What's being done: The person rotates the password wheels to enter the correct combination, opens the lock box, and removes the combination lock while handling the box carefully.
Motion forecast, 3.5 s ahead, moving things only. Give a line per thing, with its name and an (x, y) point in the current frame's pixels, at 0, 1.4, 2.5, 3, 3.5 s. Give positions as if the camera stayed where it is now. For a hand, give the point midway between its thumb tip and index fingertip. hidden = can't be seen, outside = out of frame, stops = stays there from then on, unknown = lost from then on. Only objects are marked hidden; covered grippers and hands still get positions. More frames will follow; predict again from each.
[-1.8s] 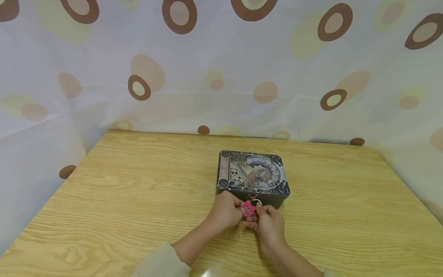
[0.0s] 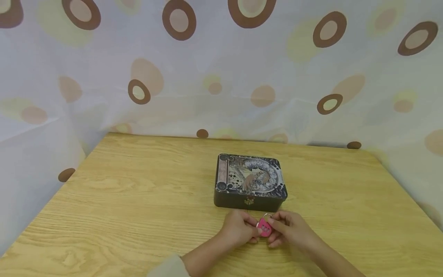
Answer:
pink combination padlock: (264, 227) (292, 225) (304, 210) (303, 205) hidden
left hand: (264, 227) (293, 225) (306, 210) (304, 210) unknown
right hand: (268, 220) (298, 217) (310, 205) (308, 199) unknown

